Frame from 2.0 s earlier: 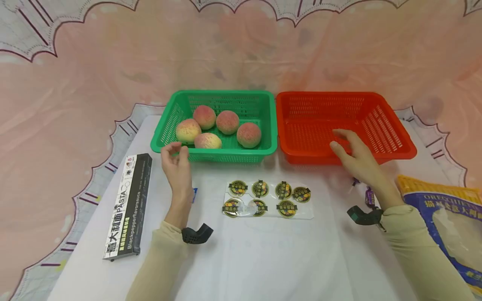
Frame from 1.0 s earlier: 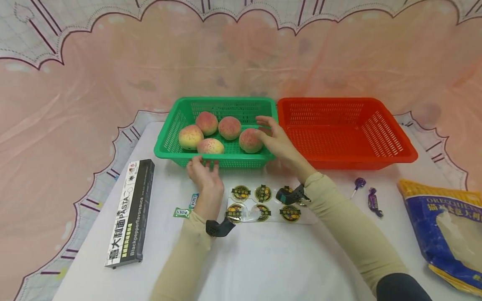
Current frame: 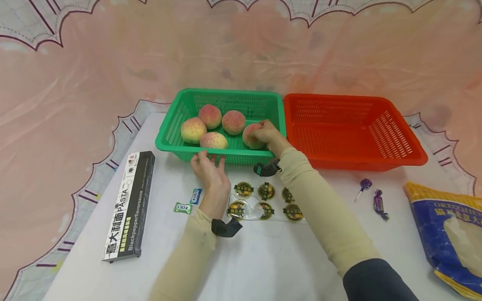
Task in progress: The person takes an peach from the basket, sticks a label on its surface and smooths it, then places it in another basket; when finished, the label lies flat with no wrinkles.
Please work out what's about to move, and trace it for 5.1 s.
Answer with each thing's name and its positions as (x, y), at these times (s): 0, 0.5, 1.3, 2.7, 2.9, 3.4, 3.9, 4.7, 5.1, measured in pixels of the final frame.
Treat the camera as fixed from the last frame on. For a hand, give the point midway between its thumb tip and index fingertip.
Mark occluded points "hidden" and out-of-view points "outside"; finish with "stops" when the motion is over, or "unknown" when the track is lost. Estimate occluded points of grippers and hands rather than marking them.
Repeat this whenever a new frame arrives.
pink peach: (254, 136) (252, 130) (254, 128) (285, 165) (286, 168) (282, 176) stops
left hand: (200, 152) (200, 151) (199, 150) (198, 145) (198, 145) (198, 144) (224, 155) (256, 190) (254, 187)
right hand: (249, 129) (248, 121) (253, 118) (285, 158) (284, 163) (279, 172) (278, 165) (278, 169) (281, 170)

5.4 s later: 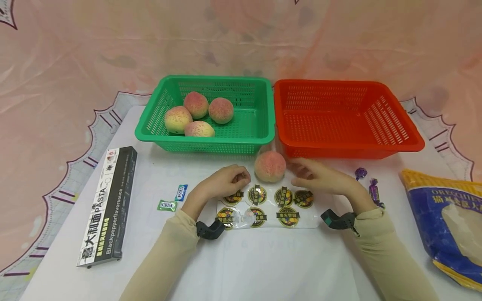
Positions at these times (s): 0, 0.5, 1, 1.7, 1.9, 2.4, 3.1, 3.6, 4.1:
round black and gold label: (304, 198) (305, 196) (308, 194) (284, 174) (285, 170) (286, 166) (283, 165) (277, 165) (277, 168)
left hand: (243, 182) (243, 181) (246, 185) (252, 162) (256, 163) (264, 164) stops
right hand: (283, 174) (299, 197) (305, 195) (282, 182) (281, 182) (276, 180) (278, 178) stops

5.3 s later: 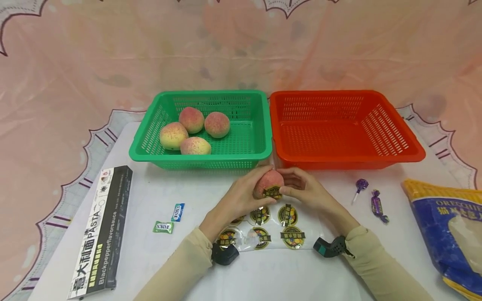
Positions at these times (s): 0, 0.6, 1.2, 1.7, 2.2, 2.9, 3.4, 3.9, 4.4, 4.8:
pink peach: (269, 184) (268, 183) (268, 187) (284, 179) (293, 137) (302, 104) (302, 112) (300, 120) stops
round black and gold label: (273, 192) (274, 188) (278, 194) (294, 187) (302, 139) (312, 100) (311, 110) (308, 119) stops
left hand: (269, 184) (266, 180) (269, 183) (281, 175) (288, 128) (296, 92) (297, 102) (295, 111) (298, 108) (285, 123)
right hand: (274, 181) (298, 166) (355, 157) (374, 156) (372, 155) (368, 155) (367, 157) (367, 157) stops

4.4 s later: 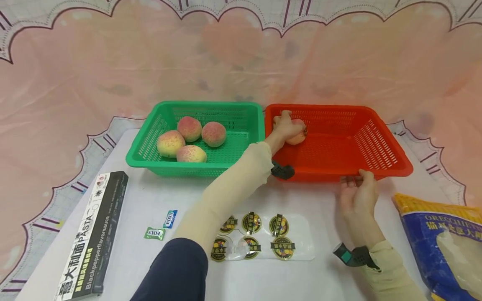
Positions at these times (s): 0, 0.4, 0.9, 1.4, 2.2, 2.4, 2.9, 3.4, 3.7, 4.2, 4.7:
pink peach: (214, 134) (214, 134) (214, 134) (214, 134) (214, 134) (214, 134) (212, 135) (207, 128) (211, 127) (235, 144) (259, 177)
left hand: (292, 119) (278, 133) (191, 172) (173, 165) (167, 165) stops
right hand: (356, 169) (355, 169) (336, 181) (276, 144) (221, 116) (215, 117) (205, 126) (201, 118) (205, 116) (233, 131) (256, 168)

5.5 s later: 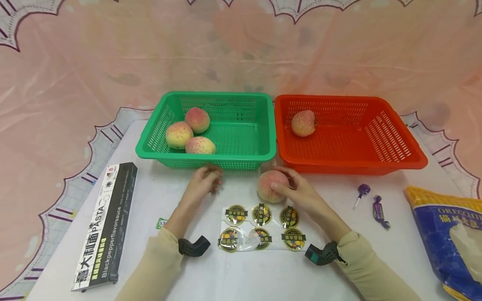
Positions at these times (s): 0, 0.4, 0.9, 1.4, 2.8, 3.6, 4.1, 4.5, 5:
round black and gold label: (236, 215) (236, 214) (236, 201) (270, 201) (275, 193) (275, 193) (277, 194) (272, 198) (274, 198)
left hand: (216, 173) (233, 211) (233, 201) (268, 196) (270, 181) (268, 184) (271, 181) stops
right hand: (268, 177) (269, 179) (284, 186) (274, 206) (279, 186) (275, 187) (275, 186) (274, 188) (275, 183)

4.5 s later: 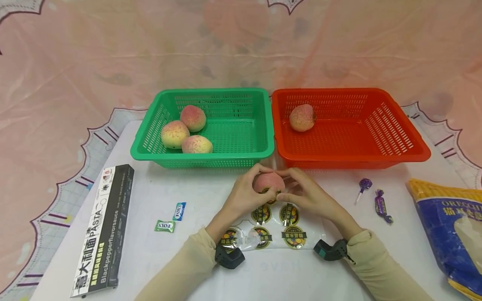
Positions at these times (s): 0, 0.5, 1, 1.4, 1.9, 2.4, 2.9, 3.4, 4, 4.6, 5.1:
pink peach: (269, 186) (270, 186) (272, 185) (272, 183) (273, 186) (270, 188) (299, 172) (312, 133) (313, 130) (309, 144) (312, 146)
round black and gold label: (271, 196) (273, 196) (274, 193) (274, 190) (276, 192) (278, 195) (307, 182) (323, 133) (322, 126) (317, 141) (319, 147)
left hand: (270, 181) (271, 182) (273, 182) (272, 179) (274, 181) (272, 183) (297, 168) (309, 121) (310, 119) (305, 133) (310, 129)
right hand: (272, 186) (274, 181) (275, 180) (280, 172) (344, 165) (368, 156) stops

